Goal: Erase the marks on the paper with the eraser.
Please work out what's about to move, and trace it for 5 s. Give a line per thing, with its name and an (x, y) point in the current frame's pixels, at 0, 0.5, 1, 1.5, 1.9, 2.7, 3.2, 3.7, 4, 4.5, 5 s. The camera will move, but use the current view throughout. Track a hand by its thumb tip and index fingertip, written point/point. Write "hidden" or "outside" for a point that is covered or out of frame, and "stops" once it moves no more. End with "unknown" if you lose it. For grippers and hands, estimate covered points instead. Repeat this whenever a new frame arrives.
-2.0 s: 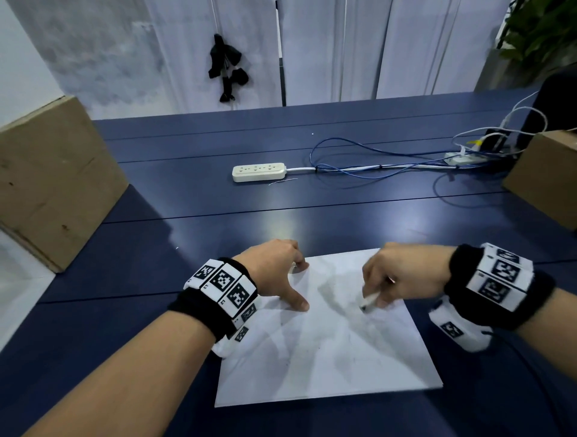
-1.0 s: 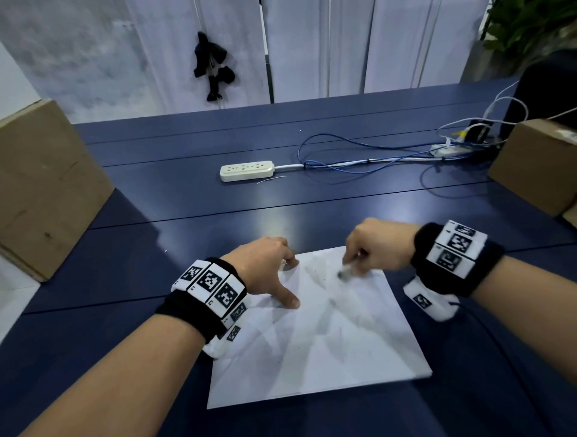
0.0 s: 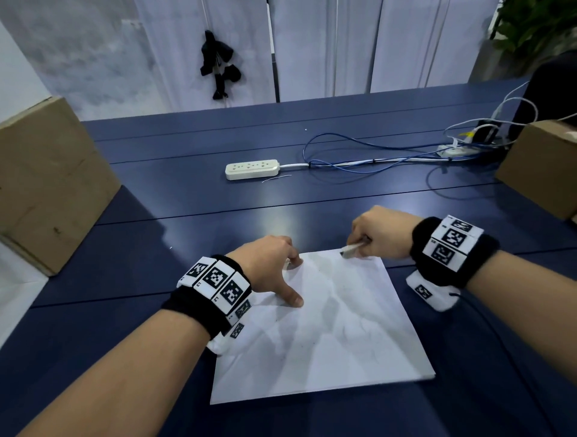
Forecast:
white stick eraser: (351, 250) (355, 265) (363, 282) (364, 279) (366, 280) (365, 288) (364, 280) (356, 253) (370, 283) (365, 265) (358, 247)
right hand: (345, 257)/(354, 254) (352, 272)/(359, 271) (364, 285)/(356, 284) (367, 286)/(361, 283) (366, 289)/(365, 286) (371, 289)/(360, 289) (364, 282)/(359, 278) (352, 260)/(359, 256) (374, 289)/(366, 287) (363, 271)/(363, 266) (350, 255)/(361, 253)

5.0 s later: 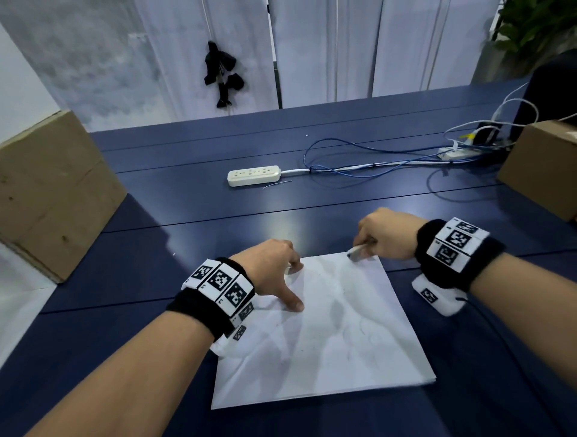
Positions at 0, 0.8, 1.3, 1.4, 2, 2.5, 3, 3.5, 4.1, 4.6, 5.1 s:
white stick eraser: (357, 251) (361, 250) (361, 255) (374, 283) (369, 252) (366, 251) (374, 275) (378, 282) (379, 288) (380, 286) (347, 305)
left hand: (300, 309)/(290, 275) (303, 309)/(317, 266) (303, 309)/(317, 266) (303, 308)/(316, 266) (303, 308)/(316, 266) (302, 309)/(316, 267) (302, 309)/(315, 267) (303, 308)/(315, 267) (302, 309)/(315, 263) (320, 361)/(323, 313) (319, 365)/(316, 317)
right hand: (350, 260)/(361, 257) (352, 260)/(359, 255) (358, 261)/(364, 260) (376, 286)/(370, 285) (360, 259)/(368, 254) (358, 257)/(366, 255) (369, 277)/(373, 274) (379, 290)/(379, 284) (382, 285)/(397, 283) (375, 289)/(395, 284) (345, 307)/(343, 302)

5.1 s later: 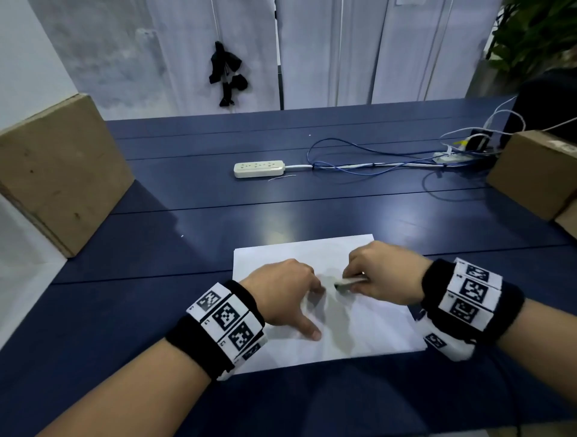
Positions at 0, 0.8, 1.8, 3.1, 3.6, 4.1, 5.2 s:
white stick eraser: (348, 283) (349, 312) (349, 286) (350, 284) (360, 303) (366, 337) (354, 285)
right hand: (346, 284)/(344, 282) (357, 314)/(354, 312) (349, 292)/(363, 293) (349, 289)/(362, 286) (361, 305)/(354, 304) (369, 336)/(357, 337) (353, 290)/(356, 286)

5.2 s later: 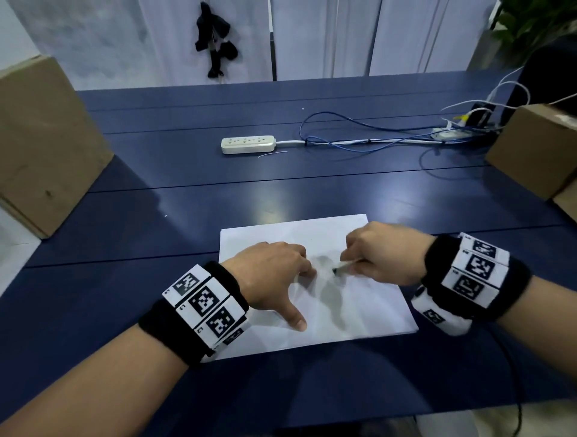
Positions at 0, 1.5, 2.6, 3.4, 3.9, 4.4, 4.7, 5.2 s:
white stick eraser: (345, 267) (366, 310) (358, 274) (362, 261) (363, 279) (371, 304) (365, 270) (371, 297)
left hand: (307, 328)/(309, 281) (307, 327)/(304, 282) (309, 328)/(308, 280) (311, 328)/(328, 276) (311, 329)/(325, 278) (329, 318)/(321, 284) stops
right hand: (344, 272)/(347, 267) (367, 308)/(357, 307) (364, 277)/(364, 273) (359, 271)/(361, 266) (364, 278)/(368, 274) (379, 308)/(364, 303) (368, 277)/(364, 271) (379, 302)/(367, 299)

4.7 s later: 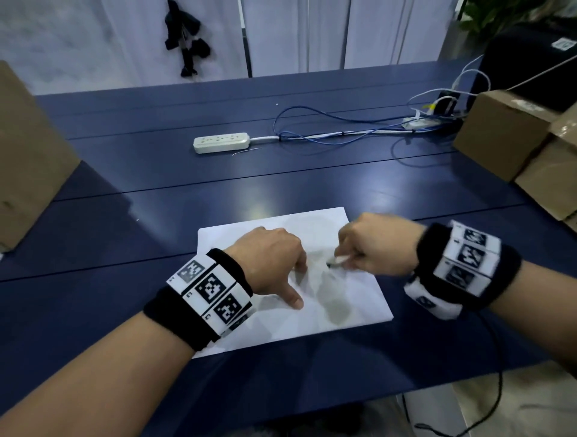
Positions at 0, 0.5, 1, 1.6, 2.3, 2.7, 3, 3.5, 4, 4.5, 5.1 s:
white stick eraser: (339, 260) (345, 286) (353, 324) (340, 252) (350, 304) (353, 298) (346, 266) (352, 301) (351, 293) (349, 260) (350, 268)
left hand: (305, 308)/(294, 276) (304, 307)/(296, 273) (304, 307)/(295, 274) (304, 307)/(298, 273) (304, 307)/(294, 275) (304, 306)/(297, 273) (305, 306)/(300, 271) (304, 305)/(300, 272) (306, 304)/(313, 269) stops
right hand: (341, 266)/(339, 261) (352, 291)/(342, 288) (362, 327)/(346, 327) (343, 262)/(342, 261) (356, 311)/(344, 310) (360, 303)/(349, 301) (346, 268)/(351, 268) (358, 304)/(352, 304) (356, 297)/(350, 296) (349, 270)/(354, 269) (352, 278)/(358, 275)

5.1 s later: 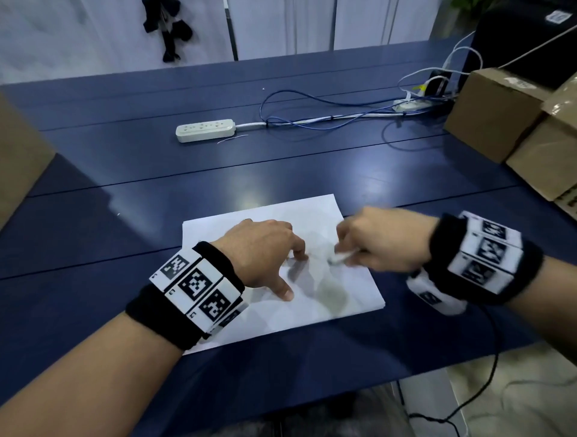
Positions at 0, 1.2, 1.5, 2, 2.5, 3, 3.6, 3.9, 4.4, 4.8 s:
white stick eraser: (341, 257) (347, 239) (348, 262) (353, 259) (346, 235) (350, 244) (360, 272) (366, 288) (358, 226) (348, 227)
left hand: (295, 297)/(302, 258) (295, 296)/(301, 260) (296, 297)/(300, 261) (297, 296)/(301, 259) (312, 295)/(299, 262) (313, 293)/(314, 251) stops
right hand: (343, 267)/(348, 264) (340, 247)/(343, 242) (354, 264)/(339, 262) (353, 265)/(343, 262) (344, 243)/(356, 241) (348, 253)/(355, 250) (363, 278)/(360, 275) (368, 289)/(360, 288) (352, 230)/(354, 234) (344, 233)/(337, 233)

